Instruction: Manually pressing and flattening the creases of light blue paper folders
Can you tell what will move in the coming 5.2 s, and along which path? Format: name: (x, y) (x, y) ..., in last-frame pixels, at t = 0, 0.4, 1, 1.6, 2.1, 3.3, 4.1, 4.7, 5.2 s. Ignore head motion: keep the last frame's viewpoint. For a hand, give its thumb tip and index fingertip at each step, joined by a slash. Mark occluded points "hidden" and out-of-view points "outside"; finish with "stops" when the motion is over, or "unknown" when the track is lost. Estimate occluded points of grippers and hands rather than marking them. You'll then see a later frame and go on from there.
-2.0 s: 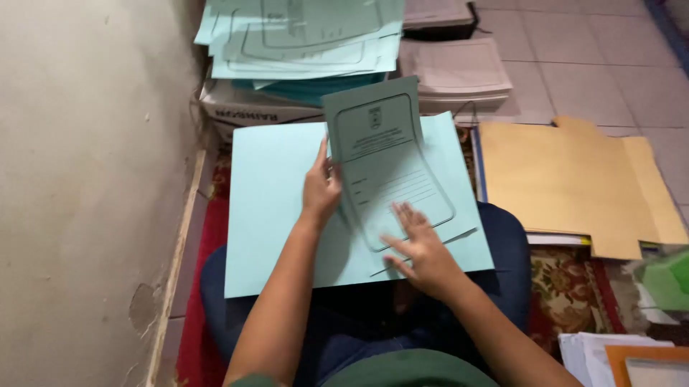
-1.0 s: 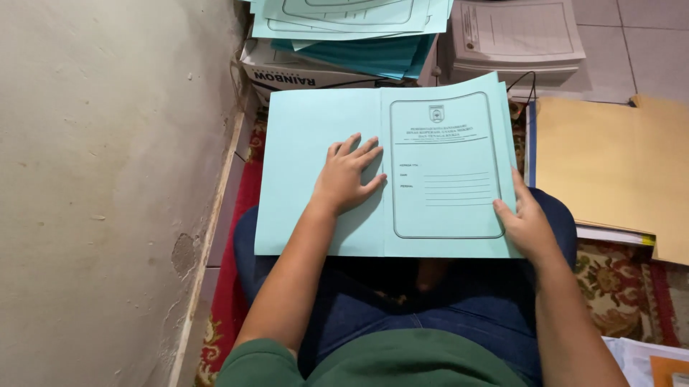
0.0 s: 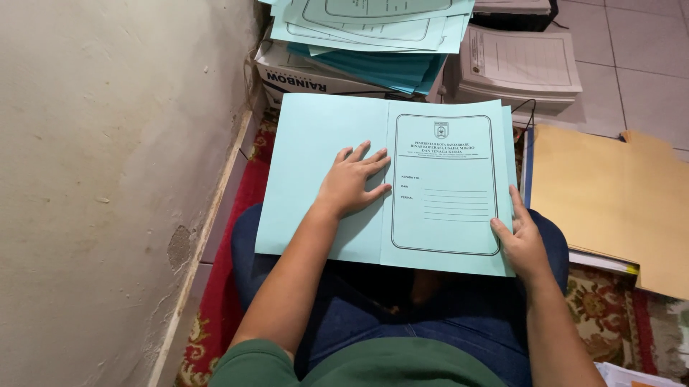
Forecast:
light blue printed paper folder: (447, 185) (445, 185) (444, 184) (446, 179) (435, 170) (402, 183) (392, 183) stops
left hand: (391, 185)/(391, 158) (390, 185)/(390, 159) (390, 185)/(390, 158) (389, 184)/(390, 158) (374, 160)/(386, 153) (405, 157)/(409, 144) (403, 161)/(408, 147) (415, 171)/(414, 147) (410, 164)/(414, 146)
right hand: (501, 218)/(516, 184) (502, 218)/(516, 185) (492, 221)/(509, 187) (525, 185)/(491, 178) (404, 209)/(398, 187) (384, 209)/(386, 190) (479, 207)/(513, 188) (467, 209)/(490, 182) (463, 136)/(486, 117)

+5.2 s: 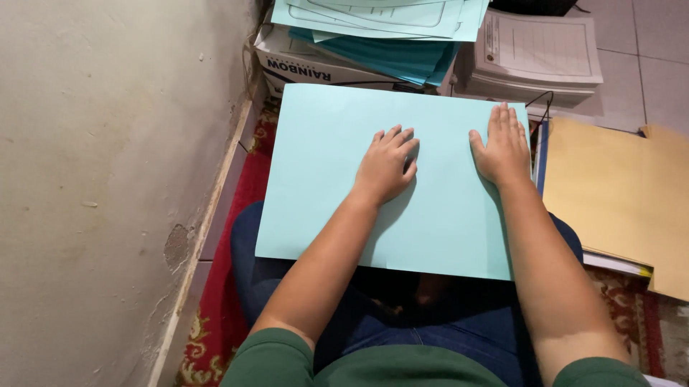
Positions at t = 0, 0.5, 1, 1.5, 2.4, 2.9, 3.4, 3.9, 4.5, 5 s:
left hand: (414, 161)/(418, 142) (406, 157)/(408, 138) (403, 156)/(406, 136) (403, 156)/(406, 134) (386, 134)/(378, 111) (362, 128)/(365, 112) (381, 127)/(387, 121) (378, 123)/(385, 123) (361, 120)/(371, 118) (369, 122)/(376, 117)
right hand: (470, 132)/(496, 111) (481, 181)/(503, 156) (479, 124)/(500, 102) (473, 139)/(494, 114) (387, 128)/(390, 97) (386, 165)/(385, 135) (391, 130)/(388, 103) (383, 200)/(381, 171) (379, 159)/(382, 131) (436, 142)/(448, 116)

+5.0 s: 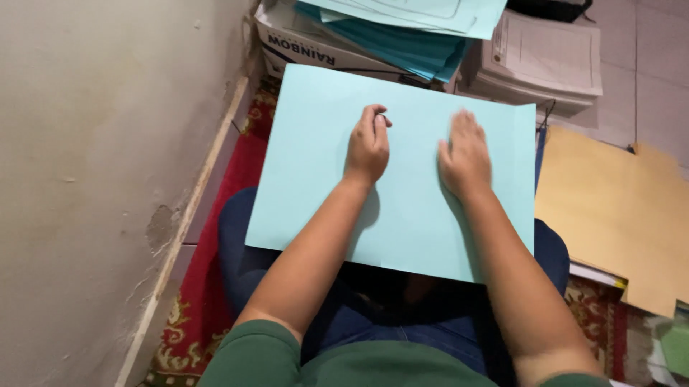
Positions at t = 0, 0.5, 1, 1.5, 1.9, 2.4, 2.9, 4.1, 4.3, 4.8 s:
light blue printed paper folder: (396, 174) (403, 181) (406, 177) (406, 177) (403, 181) (393, 161) (400, 161) (326, 174) stops
light blue printed paper folder: hidden outside hidden hidden hidden hidden hidden (471, 191) (467, 194) (465, 198)
left hand: (377, 117)/(384, 112) (409, 206)/(417, 180) (421, 133)/(421, 109) (421, 131)/(415, 107) (390, 111)/(398, 101) (389, 104)/(392, 96) (393, 100)/(398, 94) (397, 178)/(397, 149) (401, 184)/(400, 151) (402, 196)/(403, 155)
right hand: (441, 143)/(454, 117) (473, 182)/(497, 160) (476, 183)/(501, 160) (478, 186)/(499, 164) (485, 148)/(494, 134) unknown

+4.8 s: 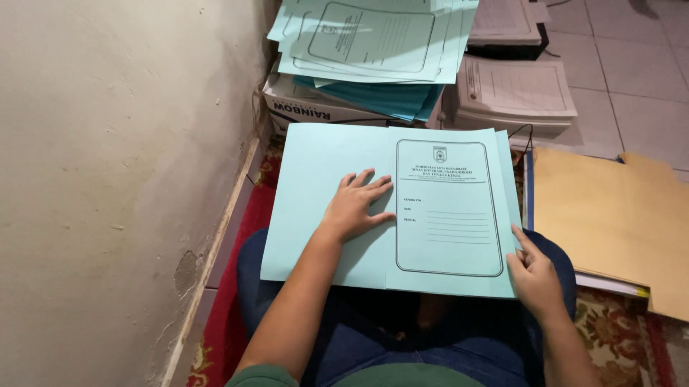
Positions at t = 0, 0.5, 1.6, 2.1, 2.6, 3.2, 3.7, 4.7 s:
light blue printed paper folder: (448, 210) (446, 205) (450, 200) (409, 200) (399, 208) (400, 207) (393, 210) (396, 204)
left hand: (394, 216)/(391, 181) (397, 215)/(393, 183) (394, 211)/(393, 184) (371, 196)/(376, 177) (338, 183)/(329, 161) (402, 182)/(400, 165) (402, 183)/(397, 168) (414, 196)/(404, 167)
right hand: (514, 255)/(513, 224) (505, 256)/(509, 224) (505, 222)/(485, 206) (396, 232)/(391, 215) (381, 234)/(377, 216) (422, 243)/(413, 216) (497, 279)/(485, 240) (473, 230)/(493, 205)

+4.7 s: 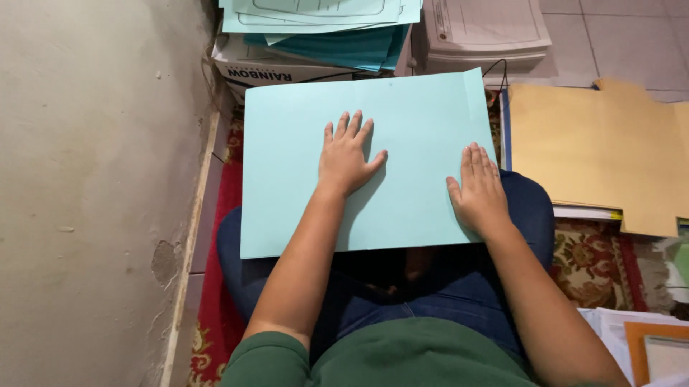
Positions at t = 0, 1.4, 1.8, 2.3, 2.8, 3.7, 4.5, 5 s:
left hand: (384, 154)/(372, 124) (381, 150)/(371, 124) (375, 150)/(368, 130) (352, 148)/(351, 122) (320, 137)/(325, 111) (330, 136)/(330, 115) (378, 114)/(362, 93) (378, 159)/(367, 132)
right hand: (448, 180)/(466, 152) (441, 110)/(455, 88) (434, 85)/(437, 81) (359, 124)/(354, 99) (353, 201)/(350, 168) (451, 148)/(465, 124) (452, 160)/(463, 135) (454, 159)/(465, 135)

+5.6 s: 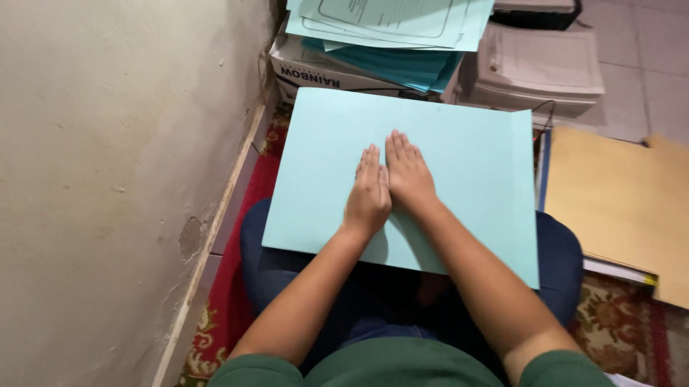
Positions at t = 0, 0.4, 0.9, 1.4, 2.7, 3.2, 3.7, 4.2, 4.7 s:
light blue printed paper folder: (405, 185) (406, 184) (402, 183) (404, 182) (331, 172) stops
light blue printed paper folder: (385, 16) (385, 16) (385, 16) (385, 16) (398, 91) (457, 167) (467, 183) (458, 190) (457, 191)
left hand: (382, 177)/(378, 151) (381, 180)/(379, 150) (406, 188)/(406, 163) (394, 129)/(387, 107) (392, 122)/(388, 120) (402, 178)/(399, 150) (397, 184)/(399, 162) (402, 188)/(403, 163) (402, 189)/(403, 162)
right hand: (384, 168)/(390, 140) (382, 140)/(394, 114) (463, 207)/(475, 178) (476, 164)/(483, 136) (428, 176)/(432, 179) (524, 227)/(530, 202) (514, 240)/(532, 203) (512, 245)/(527, 210) (512, 244)/(526, 208)

